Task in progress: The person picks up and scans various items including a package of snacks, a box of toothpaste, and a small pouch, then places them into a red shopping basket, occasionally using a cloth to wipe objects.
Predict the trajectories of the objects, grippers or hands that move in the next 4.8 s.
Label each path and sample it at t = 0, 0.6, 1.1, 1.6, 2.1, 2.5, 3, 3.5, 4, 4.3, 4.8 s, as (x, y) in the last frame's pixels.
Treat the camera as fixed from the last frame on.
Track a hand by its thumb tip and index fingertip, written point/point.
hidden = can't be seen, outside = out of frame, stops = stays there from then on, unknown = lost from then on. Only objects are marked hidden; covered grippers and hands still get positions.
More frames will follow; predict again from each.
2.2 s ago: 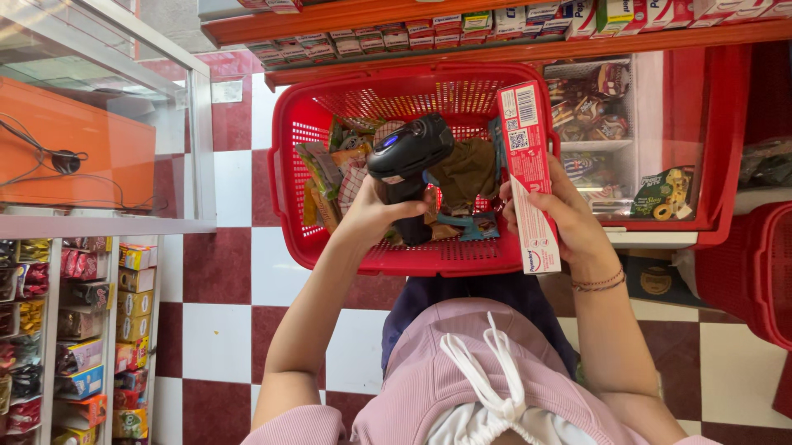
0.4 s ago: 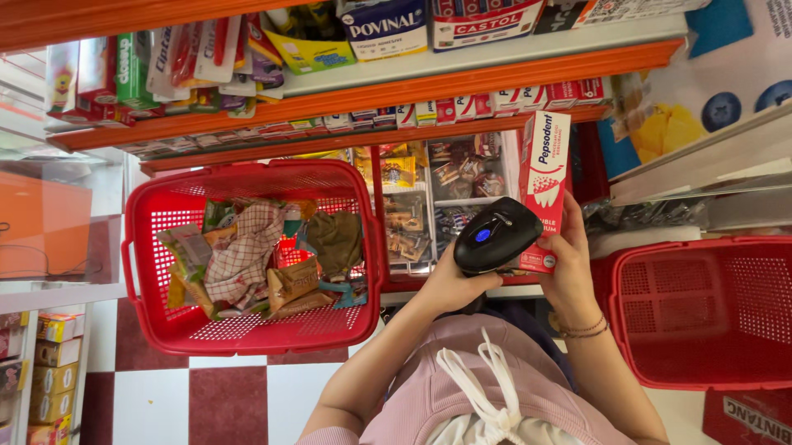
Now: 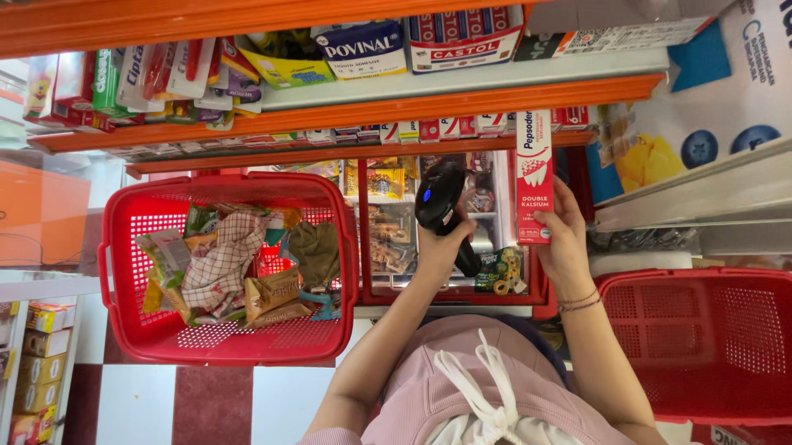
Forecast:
black barcode scanner: (442, 200) (451, 184) (455, 170) (454, 166) (451, 169) (453, 168) (354, 244) (240, 249) (238, 233) (245, 235) (173, 237)
red Pepsodent toothpaste box: (535, 176) (529, 124) (526, 110) (524, 108) (522, 106) (523, 111) (523, 111) hidden hidden hidden hidden
red plastic shopping basket: (229, 268) (229, 268) (229, 268) (229, 268) (229, 268) (229, 268) (229, 268) (229, 268) (229, 268) (229, 268) (257, 237)
red and white checkered cloth: (224, 262) (224, 262) (224, 262) (224, 262) (224, 262) (224, 262) (224, 262) (224, 262) (196, 225) (240, 245) (471, 268)
left hand: (472, 225)/(465, 204) (477, 198)/(470, 186) (476, 193)/(472, 178) (471, 192)/(471, 178) (470, 193)/(469, 179) (474, 192)/(470, 178) (382, 263)/(365, 241) (249, 267)/(242, 256) (238, 260)/(239, 246) (247, 270)/(251, 264) (186, 263)/(168, 248)
right hand: (537, 214)/(547, 176) (533, 193)/(543, 153) (521, 157)/(538, 131) (517, 139)/(535, 117) (515, 129)/(533, 114) (514, 132)/(533, 117) (466, 177)/(472, 166) (299, 222)/(292, 211) (282, 241)/(285, 224) (312, 232)/(315, 223) (368, 229)/(394, 197)

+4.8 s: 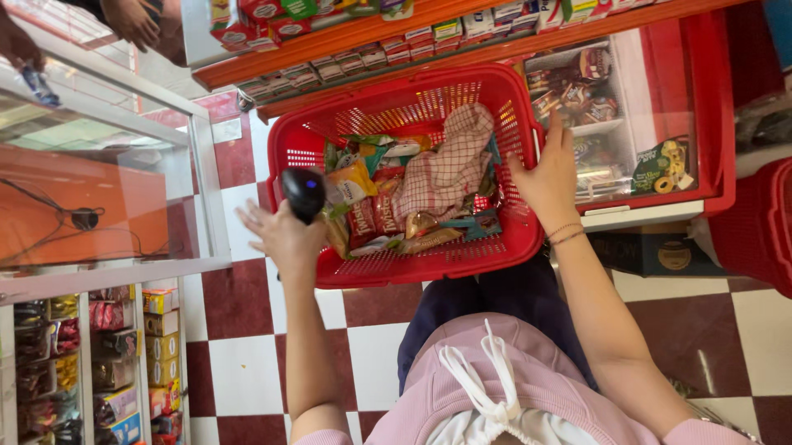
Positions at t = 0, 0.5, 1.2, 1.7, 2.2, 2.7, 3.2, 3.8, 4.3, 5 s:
black barcode scanner: (303, 193) (298, 204) (483, 166) (506, 154) (504, 152) (498, 150) (489, 150) (531, 144) (738, 138) (743, 182)
red plastic shopping basket: (403, 176) (430, 183) (647, 157) (690, 154) (674, 140) stops
red Twister snack packet: (389, 206) (389, 206) (389, 206) (389, 206) (564, 195) (655, 211) (616, 197) stops
green and white Pepsodent toothpaste box: hidden hidden hidden hidden hidden hidden hidden (609, 173) outside outside
left hand: (319, 218)/(300, 204) (313, 233)/(308, 223) (487, 195)/(481, 184) (507, 183)/(496, 172) (510, 179)/(498, 169) (503, 177)/(493, 159) (493, 176)/(478, 153) (530, 173)/(516, 137) (723, 176)/(725, 149) (708, 210)/(732, 182)
right hand: (512, 155)/(547, 111) (546, 160)/(556, 139) (778, 163)/outside (748, 151)/(788, 104) (578, 194)/(582, 162) (691, 213)/(668, 189) (534, 199)/(543, 179) (611, 162)/(593, 169) outside outside

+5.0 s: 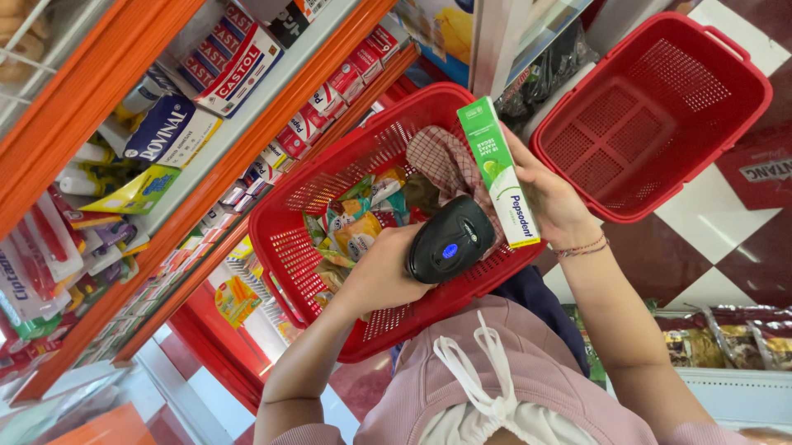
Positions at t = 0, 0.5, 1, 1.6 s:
black barcode scanner: (450, 240) (462, 250) (454, 278) (442, 208)
green and white Pepsodent toothpaste box: (499, 173) (515, 171) (506, 187) (476, 168)
left hand: (436, 279)/(443, 244) (436, 283)/(455, 248) (429, 306)/(443, 276) (456, 251)/(449, 210)
right hand: (520, 171)/(494, 138) (525, 162)/(504, 133) (513, 179)/(494, 144) (475, 184)/(479, 136)

